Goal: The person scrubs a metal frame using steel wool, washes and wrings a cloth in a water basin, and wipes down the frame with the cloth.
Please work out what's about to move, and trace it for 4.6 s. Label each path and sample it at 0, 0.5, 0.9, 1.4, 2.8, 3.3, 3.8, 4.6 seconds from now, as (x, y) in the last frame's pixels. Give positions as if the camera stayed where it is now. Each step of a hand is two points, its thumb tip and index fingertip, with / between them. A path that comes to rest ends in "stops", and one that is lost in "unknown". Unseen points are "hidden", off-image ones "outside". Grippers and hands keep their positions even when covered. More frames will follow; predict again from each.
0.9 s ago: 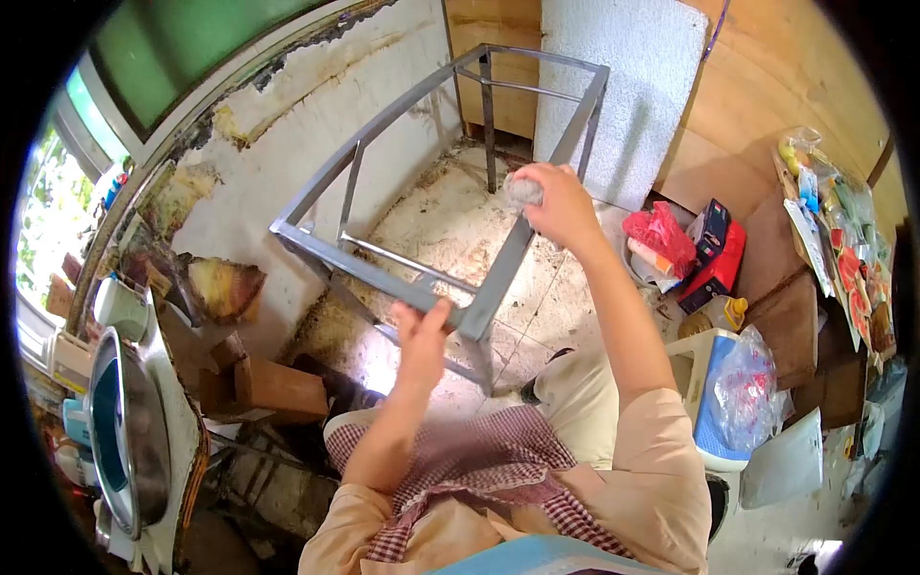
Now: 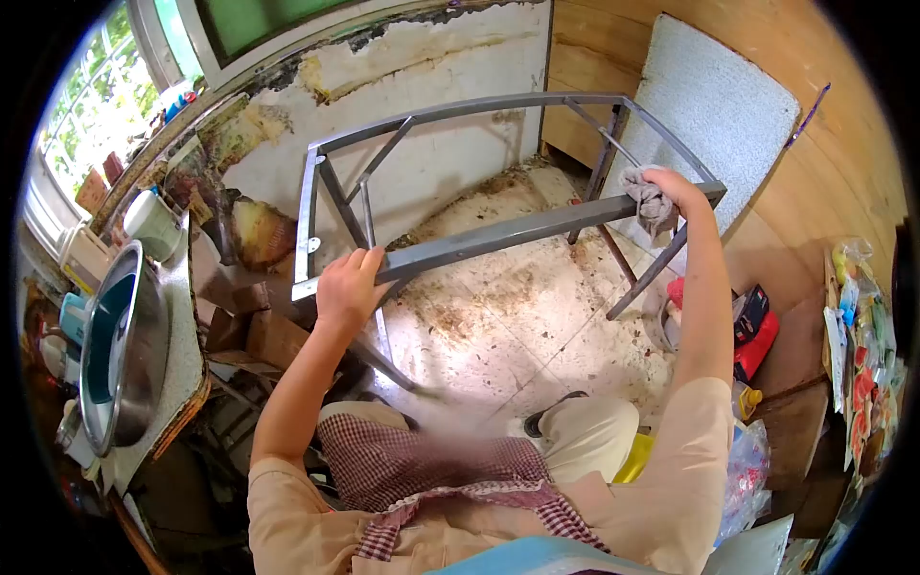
gray metal table frame: (503, 216) (530, 192) (563, 207) (548, 246) (557, 236) (566, 243) (570, 242) (565, 256)
gray cloth: (650, 201) (672, 246) (728, 317) (668, 391) (627, 288) (616, 304) (667, 315) (637, 316)
left hand: (390, 285)/(377, 251) (390, 190)/(392, 152) (621, 226)/(614, 201) (555, 244)/(542, 241) (484, 331)/(447, 266) stops
right hand: (643, 176)/(639, 176) (688, 220)/(682, 211) (751, 301)/(740, 290) (697, 368)/(682, 356) (630, 304)/(637, 283) (621, 313)/(636, 293) (648, 329)/(660, 319) (625, 343)/(626, 328)

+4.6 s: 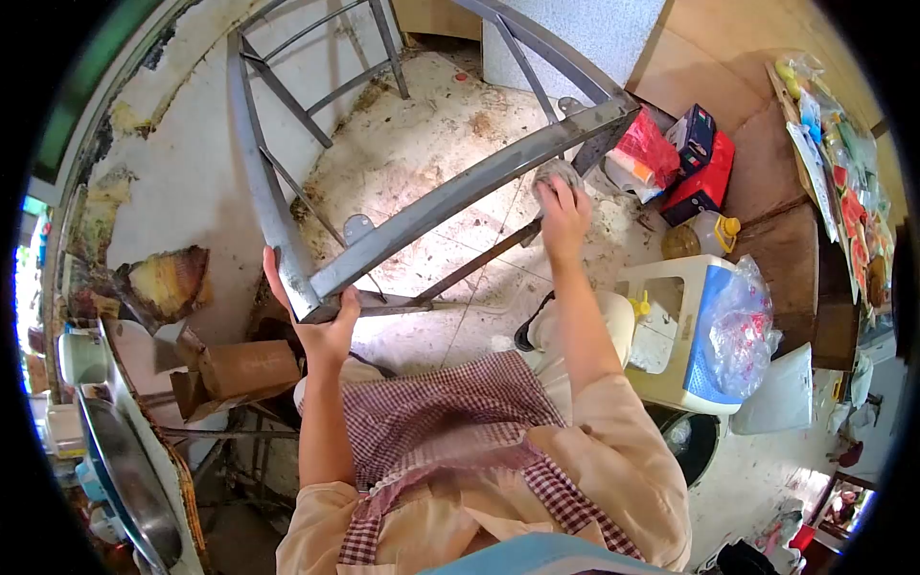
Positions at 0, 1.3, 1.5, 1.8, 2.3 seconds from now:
gray metal table frame: (410, 151) (414, 171) (420, 177) (423, 170) (422, 178)
gray cloth: (555, 178) (413, 289) (377, 313) (394, 295) (383, 316)
left hand: (350, 290)/(273, 250) (362, 292)/(272, 255) (321, 323)/(268, 253) (319, 320)/(271, 249) (313, 314)/(270, 248)
right hand: (552, 213)/(545, 197) (422, 299)/(412, 275) (399, 318)/(383, 281) (407, 308)/(392, 268) (408, 329)/(396, 300)

